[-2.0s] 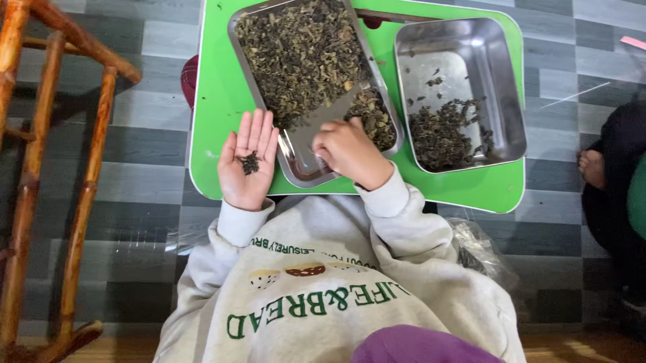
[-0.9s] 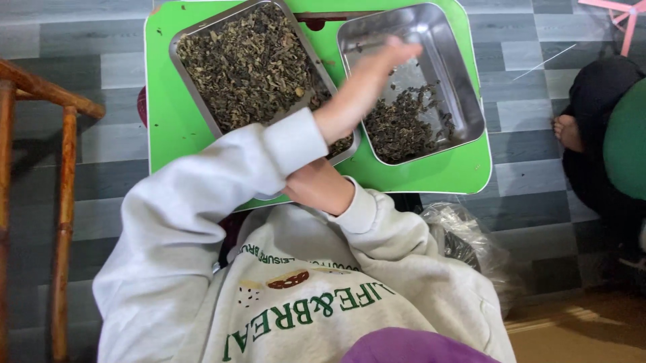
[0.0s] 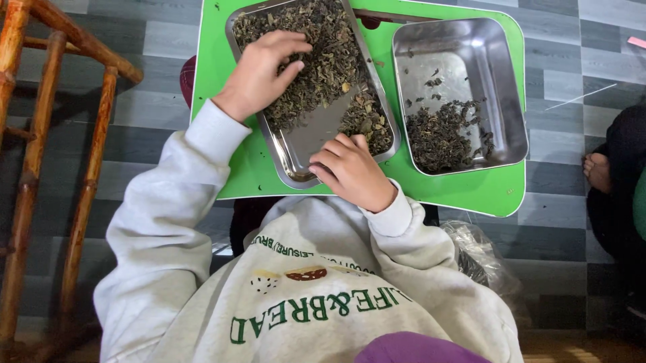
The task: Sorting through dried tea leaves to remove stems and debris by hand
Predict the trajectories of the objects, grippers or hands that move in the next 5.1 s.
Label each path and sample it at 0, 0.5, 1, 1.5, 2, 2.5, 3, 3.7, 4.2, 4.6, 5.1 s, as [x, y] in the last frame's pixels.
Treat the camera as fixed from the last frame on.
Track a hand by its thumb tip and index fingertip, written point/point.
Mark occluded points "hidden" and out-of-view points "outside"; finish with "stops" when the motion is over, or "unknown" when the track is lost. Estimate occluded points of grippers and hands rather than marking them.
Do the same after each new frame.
small bunch of mixed dried tea leaves: hidden hidden hidden hidden hidden hidden [303, 20] [338, 135] [331, 152] [334, 154] [328, 153]
left hand: [302, 63]/[312, 47] [314, 86]/[323, 46] [332, 90]/[329, 52] [335, 12]/[321, 1] [327, 25]/[327, 7] [318, 15]/[325, 7] [312, 23]/[313, 10] [362, 121]/[371, 104] [307, 121]/[331, 100] [316, 127]/[339, 111] [307, 122]/[339, 101]
right hand: [310, 169]/[314, 164] [311, 170]/[315, 171] [315, 172]/[318, 173] [315, 175]/[318, 175] [315, 176]/[318, 177] [315, 177]/[318, 176] [337, 138]/[329, 123] [353, 108]/[344, 112] [393, 116]/[337, 115] [410, 129]/[341, 118] [338, 174]/[341, 156]

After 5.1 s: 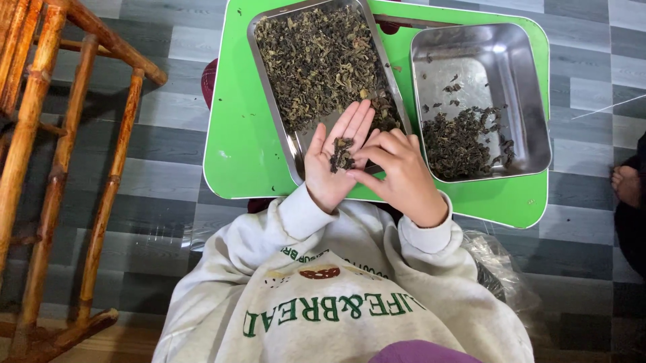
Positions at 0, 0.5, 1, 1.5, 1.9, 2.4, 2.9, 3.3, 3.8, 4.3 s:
right hand: [351, 176]/[354, 157] [344, 174]/[336, 154] [343, 173]/[336, 164] [459, 146]/[473, 136] [475, 135]/[470, 138] [350, 158]/[348, 141] [373, 152]/[369, 147] [476, 147]/[474, 144] [342, 171]/[339, 154] [347, 171]/[341, 156]

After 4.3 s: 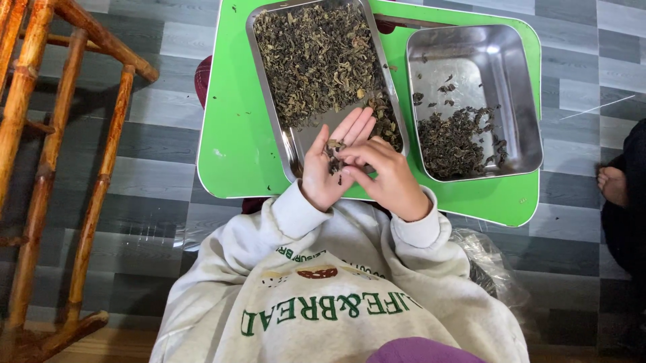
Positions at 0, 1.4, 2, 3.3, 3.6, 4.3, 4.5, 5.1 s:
small bunch of mixed dried tea leaves: [334, 157] [333, 152] [334, 150] [323, 157] [323, 157] [323, 158] [322, 164] [333, 162]
left hand: [328, 124]/[359, 109] [324, 127]/[352, 108] [329, 129]/[351, 110] [323, 130]/[341, 108] [315, 122]/[339, 106] [313, 118]/[339, 106] [317, 127]/[335, 108] [315, 128]/[345, 109]
right hand: [344, 169]/[339, 153] [328, 164]/[332, 147] [334, 159]/[335, 147] [328, 155]/[325, 149] [323, 153]/[326, 158] [327, 150]/[329, 152] [329, 150]/[325, 146] [447, 132]/[447, 133]

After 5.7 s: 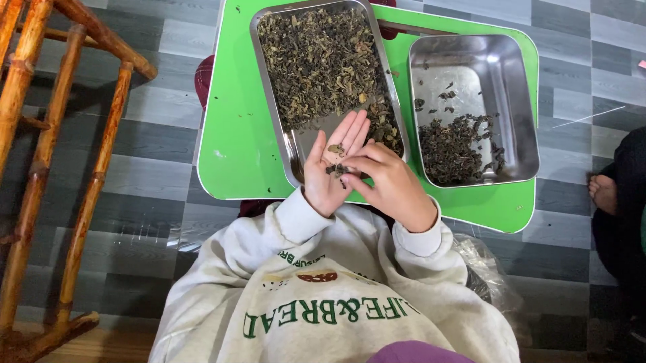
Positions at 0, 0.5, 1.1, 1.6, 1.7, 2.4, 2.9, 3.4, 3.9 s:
small bunch of mixed dried tea leaves: [337, 164] [333, 162] [337, 161] [337, 161] [337, 160] [335, 159] [359, 146] hidden hidden
left hand: [322, 131]/[353, 113] [323, 132]/[352, 113] [324, 132]/[351, 113] [324, 130]/[351, 112] [325, 130]/[351, 112] [326, 131]/[351, 111] [364, 107]/[392, 102] [368, 85]/[398, 59] [360, 107]/[359, 103]
right hand: [345, 178]/[341, 162] [338, 175]/[332, 164] [349, 161]/[348, 153] [456, 143]/[454, 138] [455, 143]/[451, 138] [344, 179]/[338, 173] [476, 163]/[473, 155] [481, 167]/[473, 162] [480, 172]/[471, 168]

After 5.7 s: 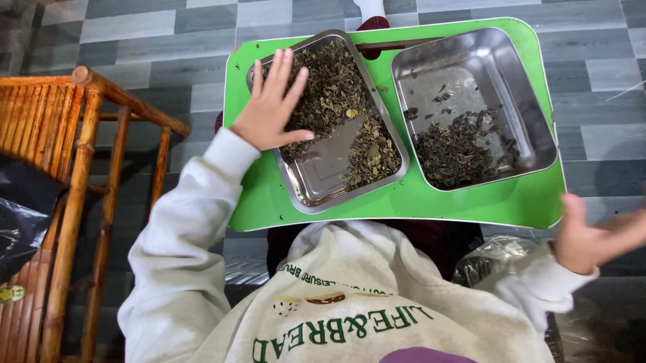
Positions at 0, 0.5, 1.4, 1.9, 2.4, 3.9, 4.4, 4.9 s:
small clump of dried tea leaves: hidden hidden [314, 70] [301, 57] [332, 113] hidden [336, 164] [323, 170]
left hand: [316, 141]/[309, 70] [302, 153]/[308, 77] [319, 78]/[323, 67] [307, 60]/[309, 53] [339, 112]/[348, 102] [308, 133]/[286, 130] [334, 144]/[327, 120] [317, 144]/[309, 141]

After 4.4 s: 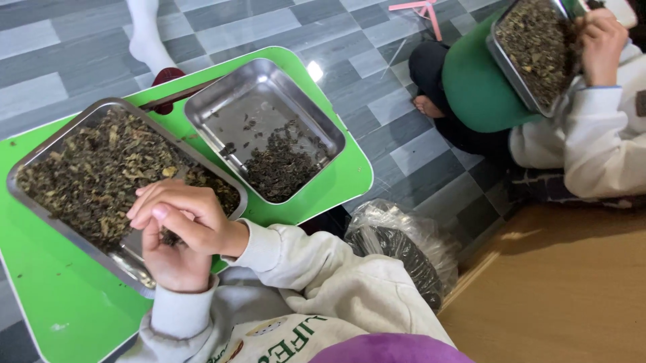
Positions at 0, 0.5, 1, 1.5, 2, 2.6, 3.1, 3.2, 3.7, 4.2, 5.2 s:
small clump of dried tea leaves: [170, 237] [159, 250] [165, 253] [171, 239] [172, 241] [180, 242] [184, 246] [187, 247] [186, 239] stops
pinch of tea leaf and stem: hidden hidden hidden hidden hidden hidden [169, 253] [167, 252] [268, 162] [277, 159] hidden
left hand: [155, 221]/[135, 201] [136, 229]/[125, 231] [136, 228]/[141, 211] [128, 229]/[157, 190] [138, 229]/[159, 193] [144, 230]/[161, 195] [146, 230]/[173, 193] [147, 229]/[172, 192] [149, 228]/[167, 196] [151, 227]/[169, 195] [139, 236]/[164, 198]
right hand: [153, 211]/[131, 225] [132, 224]/[118, 234] [138, 233]/[122, 225] [175, 246]/[163, 236] [170, 262]/[160, 254] [173, 253]/[158, 247] [158, 263]/[143, 260] [158, 264]/[142, 261] [272, 164]/[264, 156] [282, 156]/[277, 152] [186, 235]/[173, 230]

